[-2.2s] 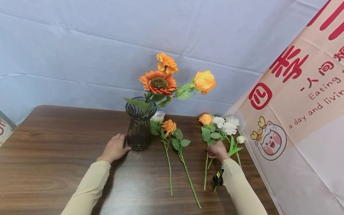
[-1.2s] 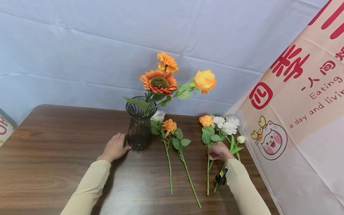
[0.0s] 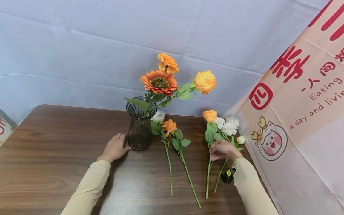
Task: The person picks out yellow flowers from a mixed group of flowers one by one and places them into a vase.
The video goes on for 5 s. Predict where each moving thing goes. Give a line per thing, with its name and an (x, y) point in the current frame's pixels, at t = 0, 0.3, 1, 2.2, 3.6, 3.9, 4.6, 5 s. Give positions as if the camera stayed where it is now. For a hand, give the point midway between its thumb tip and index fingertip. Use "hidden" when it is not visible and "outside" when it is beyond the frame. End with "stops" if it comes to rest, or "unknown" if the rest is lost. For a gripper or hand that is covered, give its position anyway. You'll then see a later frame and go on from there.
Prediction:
orange-yellow rose with narrow leaves: (210, 145) (212, 144) (214, 139) (204, 136) (199, 137) (198, 136) (198, 134) (199, 130)
right hand: (214, 151) (217, 150) (218, 144) (207, 141) (199, 141) (197, 140) (197, 138) (199, 135)

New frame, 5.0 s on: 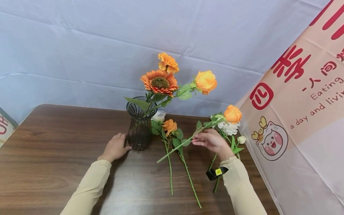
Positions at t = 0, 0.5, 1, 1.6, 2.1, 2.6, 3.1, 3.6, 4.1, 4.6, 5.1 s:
orange-yellow rose with narrow leaves: (199, 130) (201, 127) (202, 122) (202, 114) (202, 106) (202, 102) (203, 100) (200, 99) (199, 98) (197, 97) (196, 94)
right hand: (199, 135) (201, 131) (201, 126) (200, 118) (199, 110) (200, 105) (200, 102) (195, 102) (192, 102) (189, 100) (187, 99)

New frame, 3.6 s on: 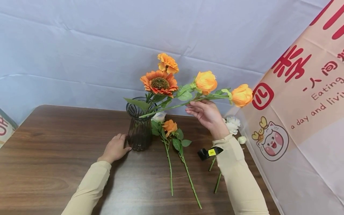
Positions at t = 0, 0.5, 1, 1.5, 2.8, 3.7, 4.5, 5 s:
orange-yellow rose with narrow leaves: (200, 99) (199, 98) (197, 97) (196, 94) (187, 94) (182, 95) (177, 96) (173, 98)
right hand: (196, 102) (193, 102) (189, 101) (187, 99) (177, 96) (171, 99) (168, 101) (164, 104)

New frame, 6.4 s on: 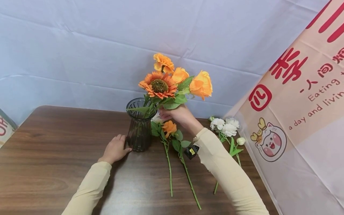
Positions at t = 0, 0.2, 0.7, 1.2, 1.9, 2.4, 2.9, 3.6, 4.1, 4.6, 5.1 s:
right hand: (163, 110) (166, 111) (173, 121) (181, 136) (189, 155) (187, 160) (187, 160) (188, 161) (188, 160) (189, 157) (191, 154)

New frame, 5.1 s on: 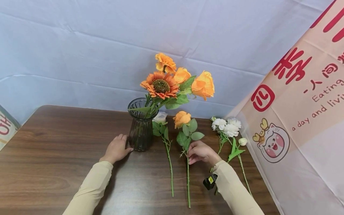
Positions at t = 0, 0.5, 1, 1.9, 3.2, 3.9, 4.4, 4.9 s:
orange-yellow rose with broad leaves: (188, 153) (189, 151) (190, 148) (190, 144) (197, 134) (200, 128) (200, 123) (200, 117)
right hand: (192, 155) (194, 151) (195, 146) (193, 143) (201, 136) (202, 130) (204, 125) (205, 117)

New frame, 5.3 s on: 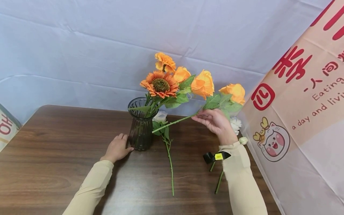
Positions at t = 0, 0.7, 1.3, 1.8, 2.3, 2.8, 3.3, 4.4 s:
orange-yellow rose with broad leaves: (200, 112) (201, 105) (201, 101) (200, 100) (198, 98) (197, 96) (194, 94) (188, 92)
right hand: (206, 112) (206, 105) (203, 101) (199, 98) (197, 95) (195, 96) (192, 94) (182, 94)

